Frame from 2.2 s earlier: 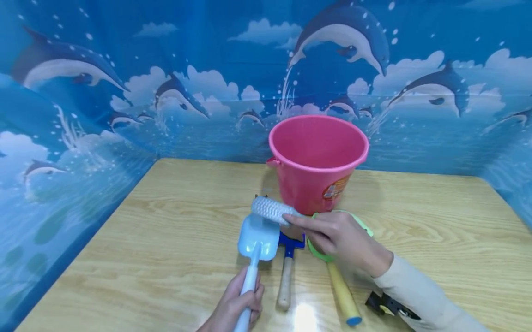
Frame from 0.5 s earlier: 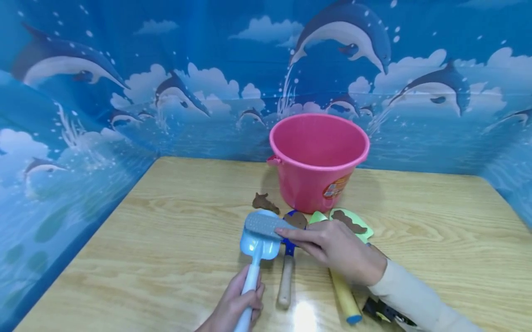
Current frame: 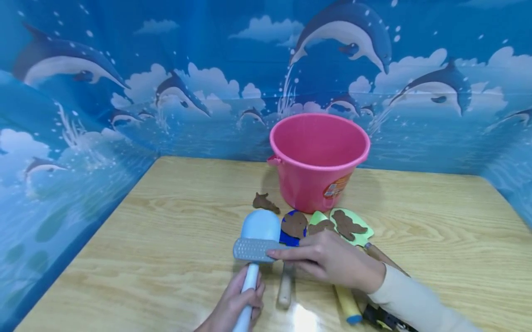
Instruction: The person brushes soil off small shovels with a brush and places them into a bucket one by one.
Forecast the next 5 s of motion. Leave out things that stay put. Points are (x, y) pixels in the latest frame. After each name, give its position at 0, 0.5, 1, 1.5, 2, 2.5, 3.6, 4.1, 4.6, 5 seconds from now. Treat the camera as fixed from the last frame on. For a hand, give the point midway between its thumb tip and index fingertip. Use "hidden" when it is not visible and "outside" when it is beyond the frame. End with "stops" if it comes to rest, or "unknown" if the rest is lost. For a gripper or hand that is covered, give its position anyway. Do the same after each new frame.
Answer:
light blue plastic shovel: (254, 266) (256, 251) (257, 251) (257, 245) (257, 251) (258, 252) (256, 252) (253, 270) (259, 256) (254, 266)
gray-blue scrub brush: (269, 251) (295, 205) (288, 212) (267, 261) (279, 225) (288, 213) (301, 204) (267, 256) (291, 206) (271, 251)
right hand: (280, 254) (297, 218) (289, 229) (277, 267) (286, 237) (291, 226) (302, 213) (279, 265) (293, 224) (281, 257)

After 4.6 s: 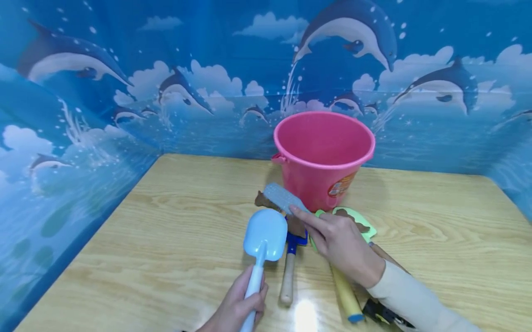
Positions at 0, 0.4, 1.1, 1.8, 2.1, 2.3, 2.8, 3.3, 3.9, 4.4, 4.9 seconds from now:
light blue plastic shovel: (261, 255) (256, 265) (257, 259) (256, 251) (259, 253) (259, 256) (259, 257) (253, 263) (249, 260) stops
gray-blue scrub brush: (293, 205) (273, 250) (277, 241) (284, 215) (282, 218) (282, 220) (283, 220) (270, 246) (271, 242) (282, 217) (283, 218)
left hand: (263, 296) (263, 293) (262, 294) (264, 277) (260, 265) (263, 270) (265, 281) (263, 277) (259, 280) (260, 287) (260, 287)
right hand: (295, 223) (283, 255) (286, 249) (291, 227) (288, 232) (288, 234) (292, 232) (281, 252) (281, 247) (291, 232) (289, 233)

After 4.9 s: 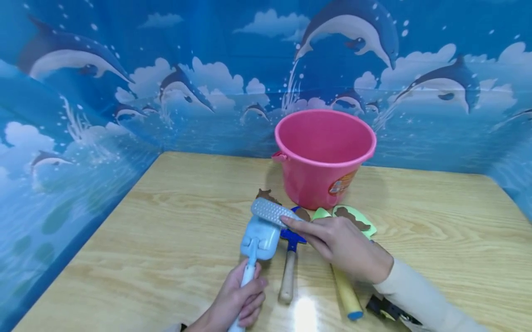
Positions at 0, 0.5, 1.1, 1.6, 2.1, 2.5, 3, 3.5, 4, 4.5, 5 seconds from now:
light blue plastic shovel: (253, 255) (255, 267) (259, 262) (261, 257) (260, 257) (255, 263) (255, 255) (255, 255) (253, 260) (246, 218) (285, 154)
gray-blue scrub brush: (284, 216) (267, 252) (273, 238) (287, 215) (276, 233) (269, 247) (292, 209) (289, 210) (271, 246) (338, 238) (373, 258)
left hand: (261, 284) (267, 280) (269, 279) (269, 281) (269, 279) (267, 278) (264, 277) (263, 278) (263, 278) (255, 244) (283, 167)
right hand: (290, 231) (277, 259) (283, 247) (291, 231) (283, 244) (279, 255) (293, 225) (293, 226) (284, 255) (347, 249) (384, 274)

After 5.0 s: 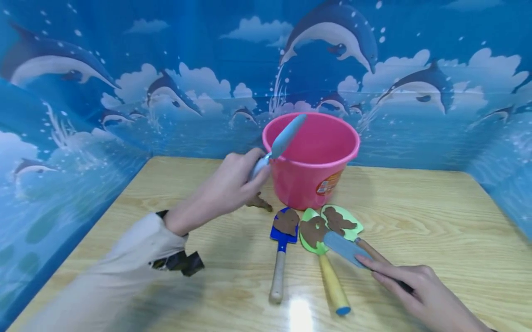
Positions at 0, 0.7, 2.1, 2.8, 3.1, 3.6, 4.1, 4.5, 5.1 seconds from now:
light blue plastic shovel: (271, 156) (308, 151) (291, 158) stops
gray-blue scrub brush: (358, 255) (372, 264) (363, 270) (333, 241) (295, 234) (301, 211) (295, 225) (298, 217) (296, 221)
dark blue shovel with wooden handle: (281, 252) (281, 252) (278, 252) (259, 264) (262, 268) stops
rounded brown soil patch: (286, 221) (286, 221) (286, 221) (269, 230) (270, 238) (270, 228) (270, 233) stops
left hand: (269, 169) (298, 147) (275, 269) (263, 287) (267, 296) stops
right hand: (369, 269) (380, 278) (373, 281) (340, 255) (304, 246) (307, 227) (302, 236) stops

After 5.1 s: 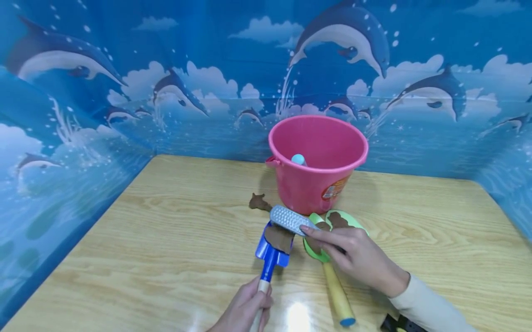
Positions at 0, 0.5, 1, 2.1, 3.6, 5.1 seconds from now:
gray-blue scrub brush: (303, 225) (298, 232) (296, 240) (301, 228) (303, 225) (302, 223)
rounded brown soil patch: (280, 237) (280, 238) (282, 223) (279, 234) (277, 229) (266, 216)
right hand: (309, 239) (306, 244) (304, 250) (309, 238) stops

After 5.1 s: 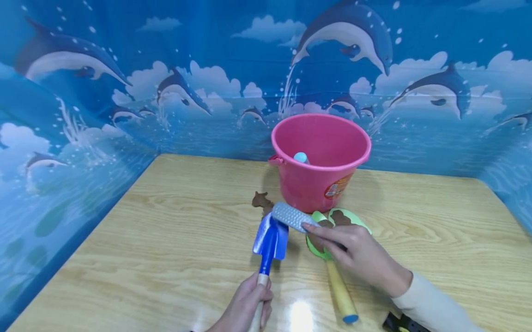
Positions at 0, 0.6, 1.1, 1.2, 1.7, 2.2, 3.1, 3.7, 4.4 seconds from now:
gray-blue scrub brush: (304, 221) (299, 232) (293, 245) (292, 247) (303, 223) (305, 222) (314, 212) stops
left hand: (271, 296) (272, 300) (273, 300) (273, 300) (273, 301) (272, 301) (273, 300) (275, 283) (271, 276)
right hand: (311, 237) (307, 243) (303, 254) (302, 256) (310, 239) (311, 236) (319, 227) stops

